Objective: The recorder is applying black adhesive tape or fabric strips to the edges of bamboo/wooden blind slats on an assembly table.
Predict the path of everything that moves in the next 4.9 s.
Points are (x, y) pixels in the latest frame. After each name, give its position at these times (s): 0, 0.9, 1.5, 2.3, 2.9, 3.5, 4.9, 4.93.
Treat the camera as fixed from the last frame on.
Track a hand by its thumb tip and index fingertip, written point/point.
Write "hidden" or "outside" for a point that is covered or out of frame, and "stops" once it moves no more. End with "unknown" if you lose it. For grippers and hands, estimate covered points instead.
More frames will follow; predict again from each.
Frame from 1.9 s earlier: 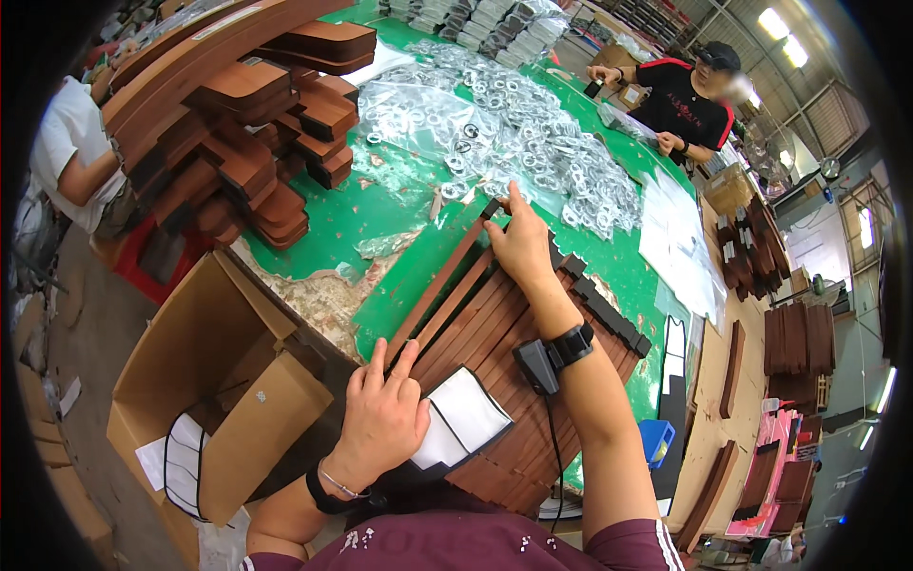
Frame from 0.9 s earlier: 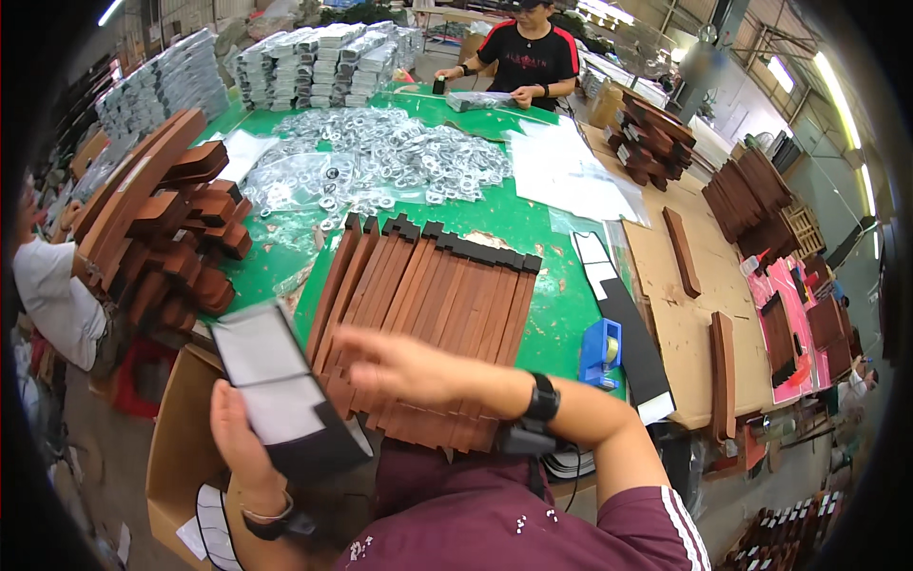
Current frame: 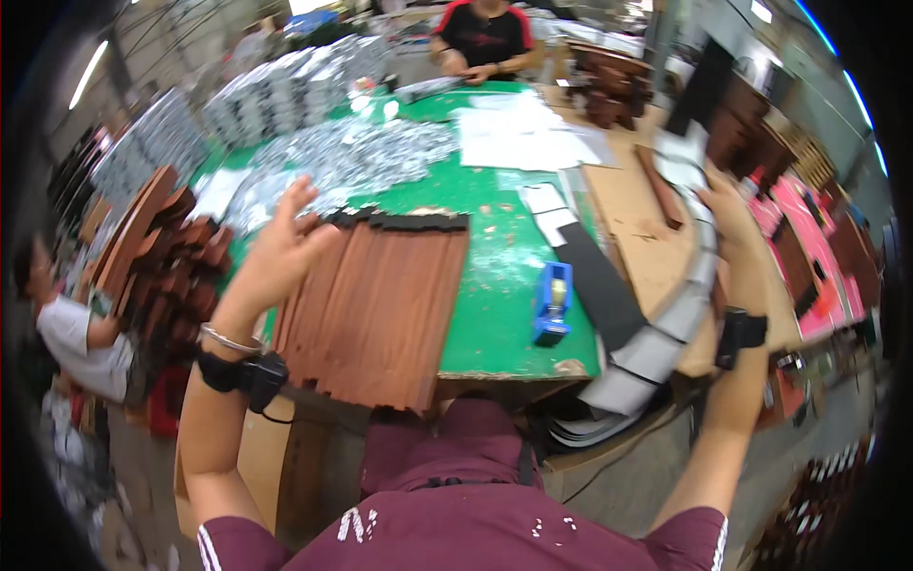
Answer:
mostly used white adhesive backing sheet: (693, 271) (670, 300) stops
long sheet of black adhesive pads: (593, 278) (593, 278) (593, 278) (600, 279) (612, 279) (622, 276) (385, 445) (389, 447)
left hand: (318, 235)/(296, 181) (283, 351)/(262, 343) (372, 371)/(329, 345) (430, 395)/(414, 365) (294, 371)/(261, 366) (283, 334)/(268, 335) (357, 463)/(357, 444) (353, 455)/(358, 438)
right hand: (683, 191)/(677, 181) (429, 431)/(423, 357) (416, 397)/(411, 339) (612, 299)/(631, 280) (617, 287)/(626, 260) (613, 276)/(626, 257) (385, 380)/(365, 345) (385, 386)/(365, 357)

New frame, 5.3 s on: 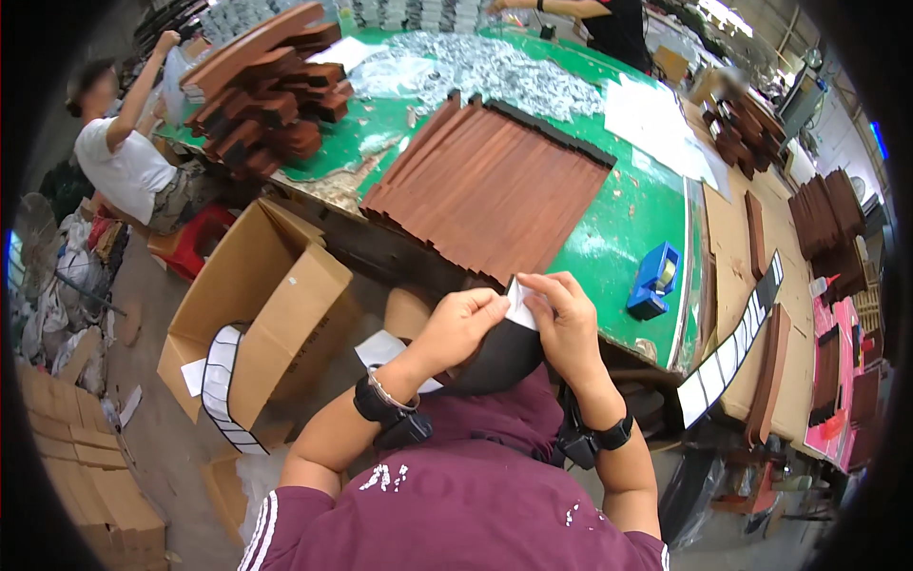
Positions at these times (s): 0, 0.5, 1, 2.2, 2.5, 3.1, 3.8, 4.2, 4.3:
long sheet of black adhesive pads: (482, 367) (463, 340) (481, 349) (498, 367) (503, 365) (522, 363) stops
reddish-brown wooden slat: (566, 228) (566, 228) (566, 228) (566, 228) (566, 228) (584, 222) stops
small black adhesive pad: hidden hidden (519, 316) (517, 319) (516, 307) (528, 300) stops
left hand: (507, 299)/(504, 320) (477, 272)/(483, 288) (513, 285)/(517, 300) (514, 331)/(506, 319) (507, 324)/(500, 312) (529, 313)/(513, 307) stops
right hand: (531, 298)/(524, 276) (509, 302)/(518, 270) (518, 342)/(525, 333) (524, 322)/(529, 302) (530, 307)/(556, 258) (543, 300)/(540, 285) (544, 298)/(542, 271) (534, 307)/(526, 282) (534, 306)/(525, 282)

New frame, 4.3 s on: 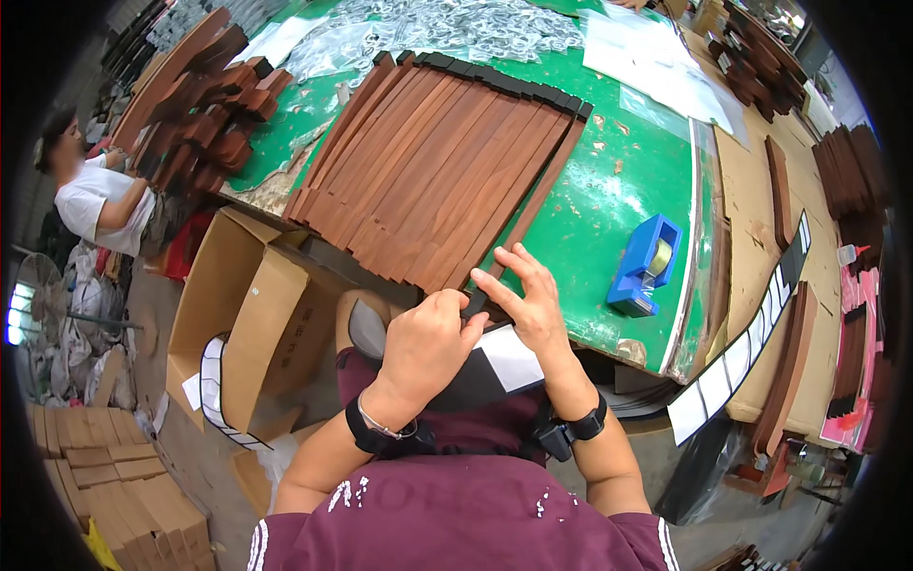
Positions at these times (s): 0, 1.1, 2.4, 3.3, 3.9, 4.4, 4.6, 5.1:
long sheet of black adhesive pads: (459, 390) (436, 391) (433, 394) (459, 377) stops
small black adhesive pad: (476, 300) (494, 288) stops
small black adhesive pad: hidden hidden (448, 310) (474, 282) stops
left hand: (480, 317)/(459, 309) (461, 304)/(440, 284) (454, 329)/(441, 301) (476, 299)/(461, 286) stops
right hand: (494, 299)/(474, 275) (463, 363)/(461, 341) (471, 305)/(482, 258) (506, 289)/(493, 249) (504, 289)/(491, 251) (501, 288)/(490, 250) (497, 292)/(474, 262) (498, 292)/(474, 262)

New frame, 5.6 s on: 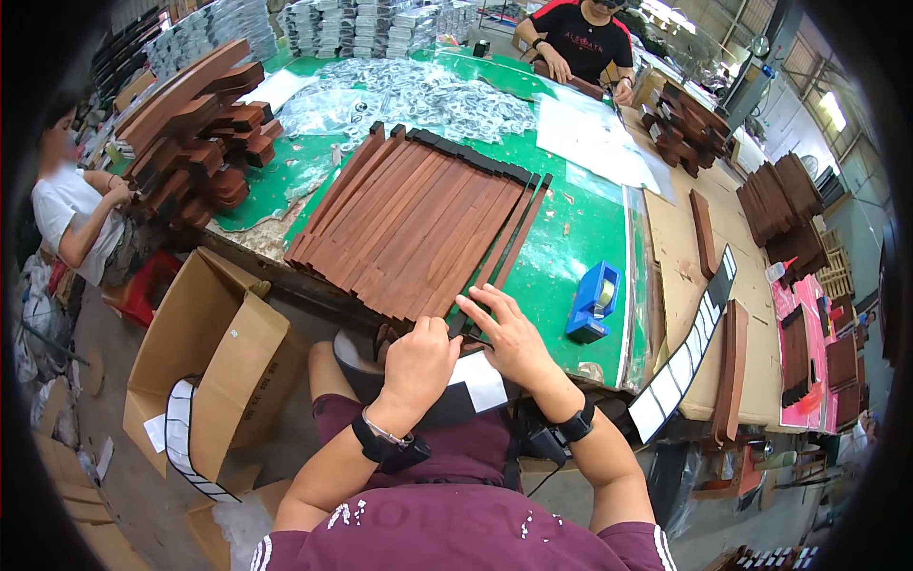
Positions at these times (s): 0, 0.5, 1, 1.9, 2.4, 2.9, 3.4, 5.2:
long sheet of black adhesive pads: (445, 405) (446, 409) (445, 402) (415, 408) (410, 386) (431, 405) (417, 408) (441, 396)
small black adhesive pad: (456, 324) (465, 323) (461, 326) (478, 322) stops
small black adhesive pad: hidden hidden hidden hidden hidden (454, 350) (420, 340) (442, 328)
left hand: (460, 343)/(440, 332) (461, 346)/(445, 336) (461, 343)/(446, 336) (426, 338)/(412, 332) (423, 322)/(410, 313) (445, 372)/(439, 341) (419, 357)/(408, 346) (443, 345)/(429, 333)
right hand: (485, 339)/(460, 298) (540, 223)/(538, 193) (468, 312)/(490, 285) (475, 345)/(487, 293) (439, 390)/(433, 373) (468, 346)/(471, 333) (445, 344)/(461, 287) (451, 348)/(437, 307)

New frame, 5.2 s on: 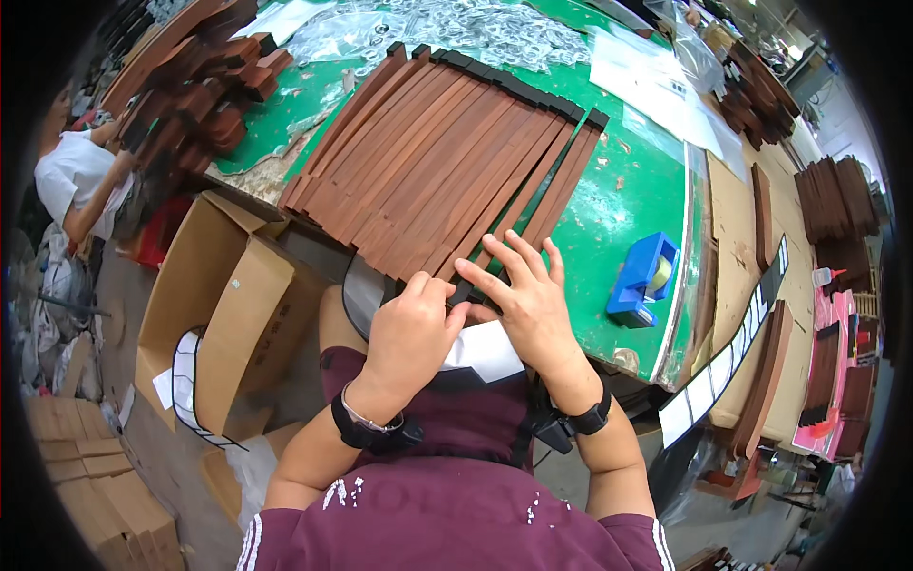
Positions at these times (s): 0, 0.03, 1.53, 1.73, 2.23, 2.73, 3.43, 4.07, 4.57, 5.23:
long sheet of black adhesive pads: (454, 371) (453, 373) (400, 362) (406, 397) (422, 381) (446, 385) (447, 376) (446, 375) (446, 381) (400, 360)
reddish-brown wooden slat: (525, 198) (525, 200) (552, 187) stops
reddish-brown wooden slat: (505, 191) (505, 191) (505, 191) (505, 191) (505, 191) (522, 200) (520, 194) (522, 193) (522, 195) (538, 184)
small black adhesive pad: (461, 293) (460, 294) (483, 292) stops
small black adhesive pad: hidden hidden hidden hidden (438, 297) (471, 279) (464, 279) (463, 277) (458, 283) (475, 276)
left hand: (462, 311)/(446, 295) (462, 312)/(446, 297) (418, 291)/(403, 276) (439, 316)/(423, 289) (436, 313)/(422, 298) (467, 305)/(453, 291) (461, 293)/(445, 284) (460, 293)/(447, 284) (458, 305)/(443, 290) (403, 274)/(386, 253)
right hand: (472, 312)/(458, 265) (473, 312)/(459, 264) (436, 396)/(421, 393) (459, 376)/(447, 370) (462, 307)/(473, 249) (483, 302)/(491, 246) (473, 303)/(487, 230) (473, 301)/(486, 233) (473, 305)/(456, 254) (449, 365)/(436, 333)

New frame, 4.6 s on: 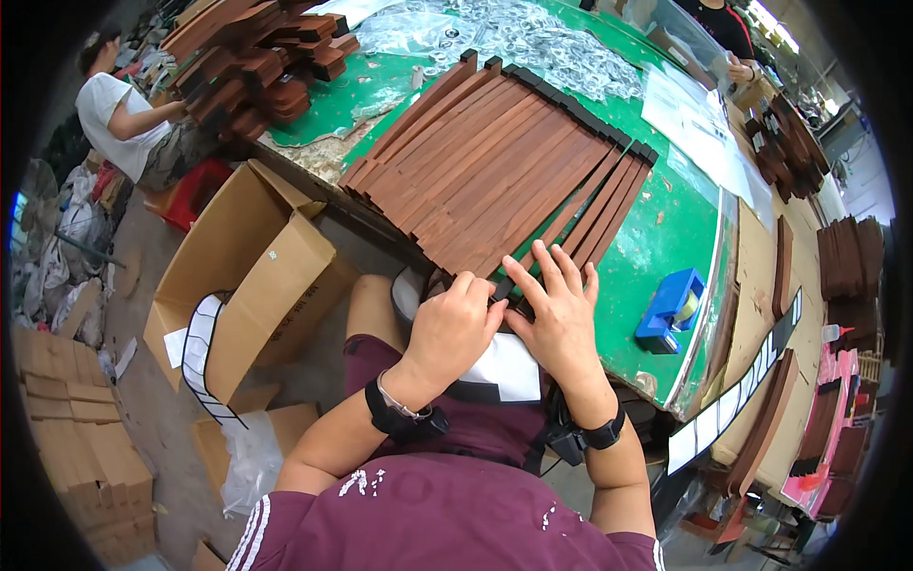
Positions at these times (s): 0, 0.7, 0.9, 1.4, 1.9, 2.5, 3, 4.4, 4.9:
long sheet of black adhesive pads: (478, 380) (439, 352) (430, 344) (455, 377) (439, 371) (468, 366) (461, 370) (472, 371) (456, 374)
reddish-brown wooden slat: (545, 206) (545, 206) (545, 206) (545, 206) (545, 206) (559, 211) (562, 207) (559, 206) (571, 203)
small black adhesive pad: hidden hidden hidden (495, 310) (460, 290) (498, 280) (496, 285) (493, 286) (511, 290)
left hand: (500, 308)/(489, 292) (457, 269)/(443, 247) (445, 258)/(433, 236) (483, 330)/(478, 301) (451, 308)/(441, 292) (493, 299)/(478, 286) (488, 302)/(473, 291) (488, 306)/(477, 293) (480, 304)/(462, 276)
right hand: (512, 311)/(506, 260) (488, 363)/(482, 329) (467, 379)/(455, 365) (510, 304)/(509, 284) (493, 290)/(520, 234) (505, 311)/(529, 236) (502, 307)/(527, 239) (501, 307)/(495, 257) (506, 304)/(507, 259)

